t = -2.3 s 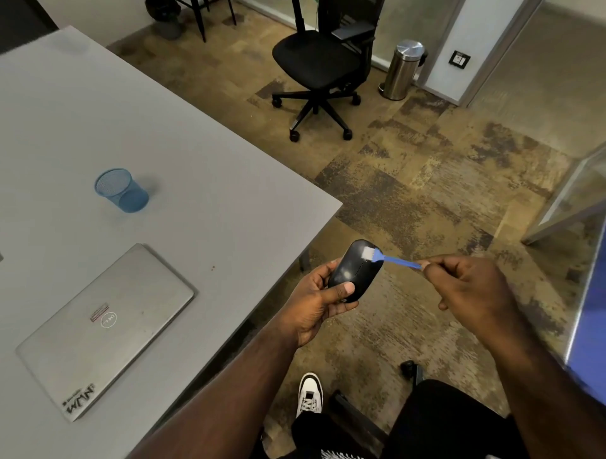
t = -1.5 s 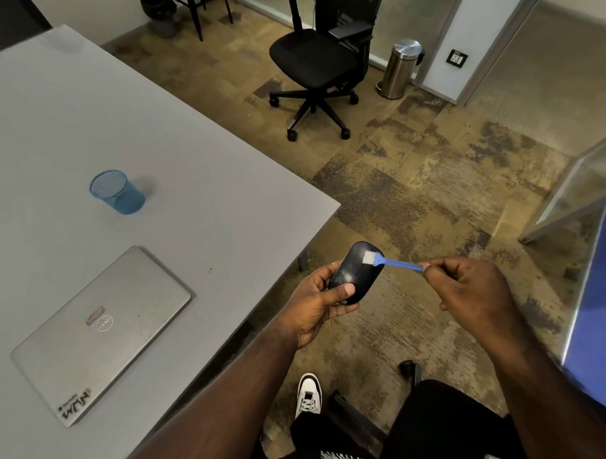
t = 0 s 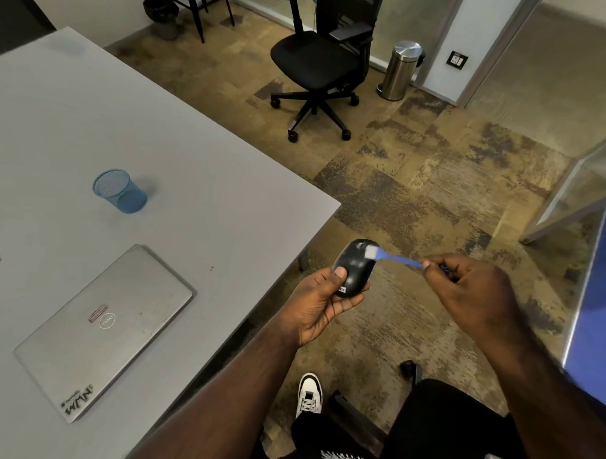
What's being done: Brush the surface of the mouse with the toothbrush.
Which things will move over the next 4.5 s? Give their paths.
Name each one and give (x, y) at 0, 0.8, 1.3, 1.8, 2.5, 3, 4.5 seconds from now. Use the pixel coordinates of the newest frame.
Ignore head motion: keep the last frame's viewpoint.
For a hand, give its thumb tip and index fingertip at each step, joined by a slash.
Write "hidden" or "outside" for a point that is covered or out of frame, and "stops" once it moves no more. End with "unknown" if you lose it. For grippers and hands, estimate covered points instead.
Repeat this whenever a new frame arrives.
blue toothbrush with white bristles: (395, 258) (388, 262) (378, 272) (417, 255) (415, 246) (403, 253) (385, 263)
left hand: (344, 271)/(357, 271) (369, 298)/(355, 267) (372, 294)/(353, 268) (368, 294)/(351, 261) (354, 280)/(358, 276) (344, 270)/(353, 267) (328, 261)/(346, 272)
right hand: (427, 263)/(417, 264) (419, 262)/(410, 267) (408, 272)/(400, 279) (443, 260)/(433, 263) (443, 252)/(432, 258) (438, 259)/(424, 266) (417, 267)/(406, 266)

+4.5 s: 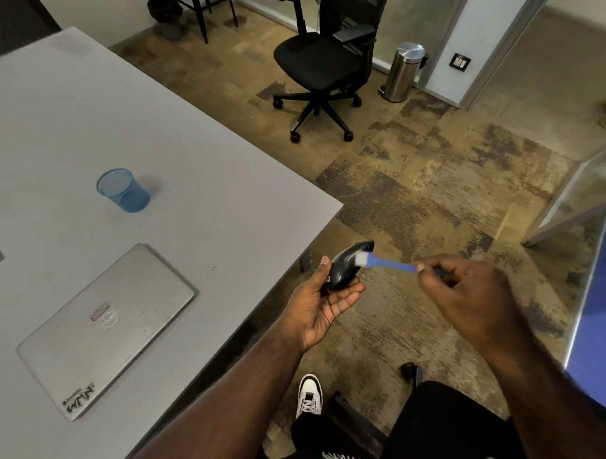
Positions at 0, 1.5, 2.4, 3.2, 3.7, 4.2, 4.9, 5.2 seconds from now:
black computer mouse: (347, 266) (366, 269) (361, 273) (352, 260) (354, 262) (351, 263) (362, 280) (359, 277)
blue toothbrush with white bristles: (388, 264) (387, 270) (411, 253) (385, 283) (379, 295) (389, 273) (375, 280) (376, 274)
left hand: (331, 262)/(348, 273) (369, 292)/(356, 258) (366, 295)/(353, 257) (345, 267)/(345, 262) (343, 272)/(347, 269) (345, 272)/(345, 265) (369, 292)/(360, 265) (366, 290)/(348, 266)
right hand: (421, 268)/(410, 268) (420, 268)/(411, 273) (441, 258)/(433, 268) (419, 285)/(408, 288) (410, 296)/(399, 295) (422, 281)/(410, 280) (405, 278)/(397, 287) (406, 272)/(397, 279)

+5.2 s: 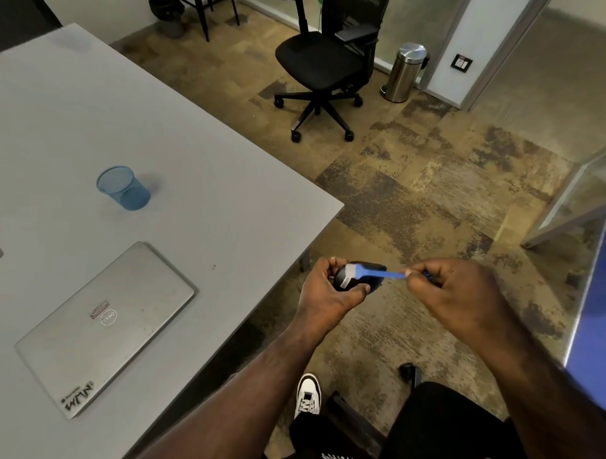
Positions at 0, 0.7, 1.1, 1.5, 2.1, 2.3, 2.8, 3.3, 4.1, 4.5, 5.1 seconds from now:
black computer mouse: (360, 277) (356, 278) (361, 273) (361, 270) (359, 268) (357, 271) (358, 274) (357, 272) (354, 259) (349, 255) (348, 250)
blue toothbrush with white bristles: (378, 274) (393, 262) (400, 260) (410, 256) (406, 258) (396, 261) (381, 277) (403, 261) (394, 257) (393, 259) (370, 287)
left hand: (367, 290)/(349, 266) (370, 289)/(353, 270) (367, 281)/(353, 260) (362, 278)/(348, 260) (359, 282)/(345, 263) (358, 290)/(344, 267) (361, 298)/(346, 271) (360, 296)/(344, 271) (340, 272)/(346, 262) (334, 265)/(345, 262) (331, 259)/(352, 263)
right hand: (407, 272)/(399, 279) (424, 263)/(415, 271) (434, 265)/(423, 267) (445, 263)/(432, 261) (436, 264)/(426, 264) (431, 266)/(421, 272) (414, 280)/(404, 285) (436, 269)/(425, 276) (427, 269)/(415, 268) (430, 270)/(414, 267) (403, 290)/(388, 288)

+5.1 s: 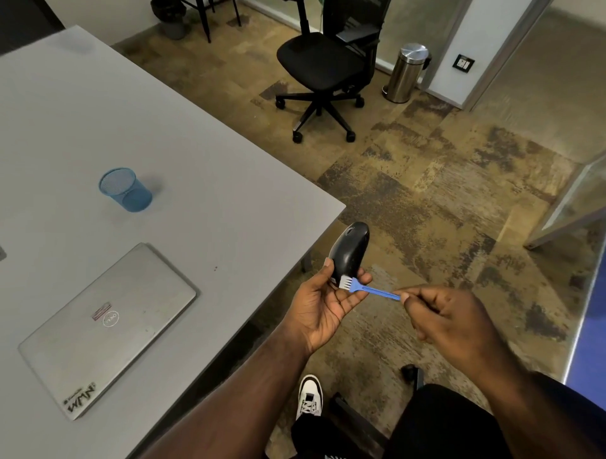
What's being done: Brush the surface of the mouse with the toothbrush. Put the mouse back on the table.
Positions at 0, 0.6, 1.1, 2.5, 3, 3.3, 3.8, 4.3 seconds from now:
black computer mouse: (349, 253) (349, 258) (357, 262) (357, 264) (345, 262) (329, 260) (289, 256) (222, 256)
blue toothbrush with white bristles: (372, 291) (393, 259) (377, 273) (412, 245) (376, 247) (383, 216) (335, 218) (237, 234)
left hand: (333, 262)/(354, 265) (334, 262)/(360, 273) (352, 277)/(351, 269) (357, 284)/(348, 270) (343, 278)/(336, 268) (329, 275)/(323, 266) (292, 274)/(288, 264) (231, 266)/(211, 252)
right hand: (406, 294)/(390, 292) (428, 271)/(413, 268) (408, 277)/(395, 282) (440, 253)/(428, 269) (411, 252)/(399, 257) (408, 234)/(397, 238) (349, 245)/(341, 238) (247, 253)/(235, 255)

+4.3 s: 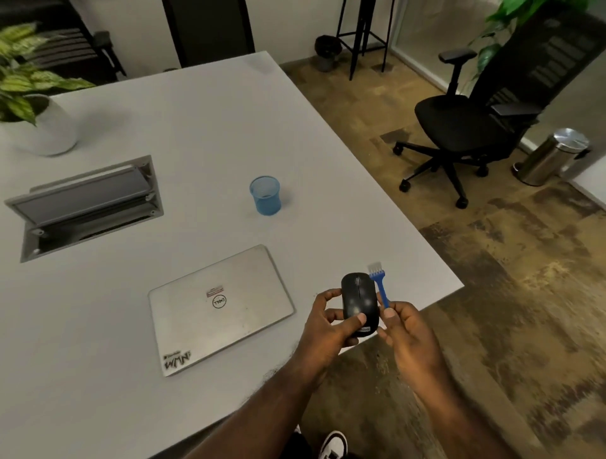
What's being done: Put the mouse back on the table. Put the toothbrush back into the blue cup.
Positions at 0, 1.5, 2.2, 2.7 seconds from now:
black computer mouse: (360, 303) (316, 279) stops
blue toothbrush with white bristles: (382, 288) (323, 266) (288, 181) (269, 186)
left hand: (364, 316)/(344, 291) (315, 294)/(308, 284) (236, 275)/(231, 259) (214, 283)/(200, 267)
right hand: (385, 311)/(373, 308) (331, 278)/(326, 280) (301, 180)/(300, 181) (275, 177)/(274, 176)

